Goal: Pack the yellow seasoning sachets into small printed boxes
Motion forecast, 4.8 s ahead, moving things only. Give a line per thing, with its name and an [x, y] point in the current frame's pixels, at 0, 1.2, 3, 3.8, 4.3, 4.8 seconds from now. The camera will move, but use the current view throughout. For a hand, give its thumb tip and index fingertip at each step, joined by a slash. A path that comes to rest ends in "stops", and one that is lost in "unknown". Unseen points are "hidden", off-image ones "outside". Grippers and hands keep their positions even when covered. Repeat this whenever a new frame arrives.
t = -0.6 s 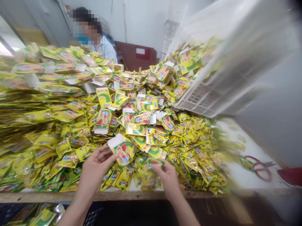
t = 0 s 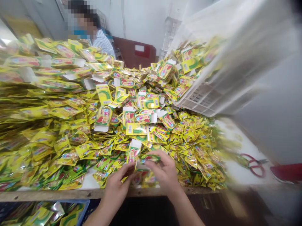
small yellow-green printed box: [134, 153] [134, 153] [134, 153] [134, 153] [135, 155] [140, 163]
bunch of yellow seasoning sachets: hidden hidden [146, 175] [131, 171] [155, 169] [149, 154]
left hand: [134, 172]/[134, 163] [136, 174]/[141, 169] [94, 172]/[92, 172] [114, 171]/[113, 166] [138, 160]/[132, 155] [145, 164]/[140, 153]
right hand: [148, 160]/[148, 156] [143, 172]/[143, 171] [150, 175]/[149, 169] [132, 168]/[133, 165] [156, 166]/[156, 164] [150, 155]/[148, 153]

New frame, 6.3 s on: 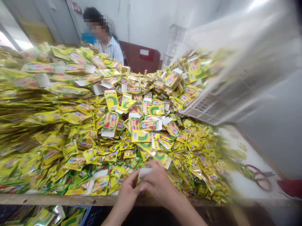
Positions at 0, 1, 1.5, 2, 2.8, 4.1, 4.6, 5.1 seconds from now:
small yellow-green printed box: [144, 178] [144, 185] hidden hidden hidden hidden hidden hidden
small yellow-green printed box: [162, 159] [162, 159] [162, 159] [162, 159] [162, 156] [144, 181] [141, 184] [142, 184]
bunch of yellow seasoning sachets: hidden hidden [150, 178] [141, 179] [176, 172] hidden hidden hidden
left hand: [148, 182]/[147, 171] [141, 178]/[143, 174] unknown
right hand: [145, 181]/[144, 179] [146, 180]/[147, 174] [154, 168]/[152, 166] [137, 181]/[142, 177] [179, 168]/[179, 166] [152, 172]/[150, 171] [146, 172]/[144, 170] [146, 174]/[146, 173]

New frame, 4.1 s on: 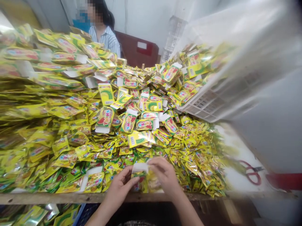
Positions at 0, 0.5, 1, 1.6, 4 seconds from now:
left hand: [138, 176]/[140, 168] [133, 170]/[134, 165] [135, 173]/[139, 168] [137, 171]/[142, 167] [142, 146]/[146, 137]
right hand: [147, 169]/[145, 168] [141, 169]/[138, 167] [141, 171]/[141, 170] [143, 170]/[141, 172] unknown

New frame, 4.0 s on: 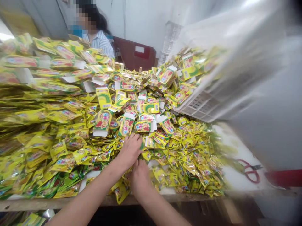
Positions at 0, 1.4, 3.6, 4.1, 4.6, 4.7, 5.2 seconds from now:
small yellow-green printed box: [141, 143] [149, 175] [111, 173] hidden hidden hidden hidden
small yellow-green printed box: hidden [153, 151] [153, 151] [153, 151] [153, 151] [153, 151] [163, 147]
bunch of yellow seasoning sachets: hidden hidden hidden [141, 161] [127, 168] [129, 168] [168, 170]
left hand: [141, 148]/[144, 139] [152, 181]/[152, 169] [107, 163]/[107, 154] [85, 192]/[88, 187] [123, 165]/[123, 166] [123, 166]/[122, 168] [156, 157]/[162, 149]

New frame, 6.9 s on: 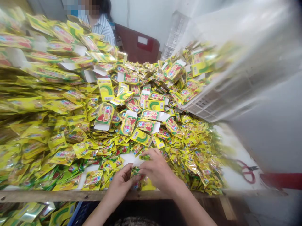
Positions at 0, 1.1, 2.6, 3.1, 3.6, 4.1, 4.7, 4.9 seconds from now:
small yellow-green printed box: [141, 137] [141, 137] [141, 137] [141, 137] [141, 137] [145, 138] [144, 168] [144, 170]
bunch of yellow seasoning sachets: hidden hidden [131, 166] [134, 162] [134, 164] [154, 170] [155, 159] [151, 162]
left hand: [141, 174]/[142, 168] [136, 169]/[137, 163] [93, 206]/[97, 204] [127, 158]/[130, 153] [134, 163]/[133, 157] [144, 146]/[154, 142] [145, 167]/[146, 160] [146, 172]/[146, 164]
right hand: [141, 169]/[139, 170] [142, 170]/[141, 167] [138, 168]/[134, 168] [139, 161]/[135, 156] [137, 166]/[136, 155] [155, 169]/[157, 169] [157, 161]/[154, 157] [156, 167]/[153, 166]

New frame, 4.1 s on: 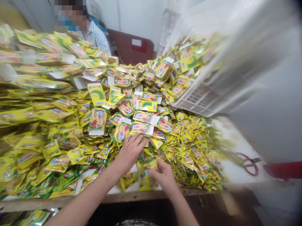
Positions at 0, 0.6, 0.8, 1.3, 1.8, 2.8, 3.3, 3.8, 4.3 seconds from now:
small yellow-green printed box: [139, 139] [140, 169] [140, 171] [133, 180] [134, 183] [131, 181] [116, 182] hidden hidden
bunch of yellow seasoning sachets: [148, 171] [147, 159] [144, 163] hidden hidden hidden hidden hidden hidden
left hand: [138, 147]/[147, 142] [139, 169]/[141, 162] [140, 173]/[141, 165] [133, 176]/[137, 170] [131, 181]/[134, 173] [130, 179]/[136, 173] [117, 181]/[117, 168] [111, 193]/[114, 191] [143, 168]/[147, 165]
right hand: [149, 170]/[151, 169] [150, 161]/[146, 157] [150, 168]/[146, 167] [142, 173]/[141, 171] [139, 181]/[136, 179] [137, 179]/[135, 174] [146, 155]/[145, 151] [148, 159]/[144, 155] [147, 169]/[147, 163]

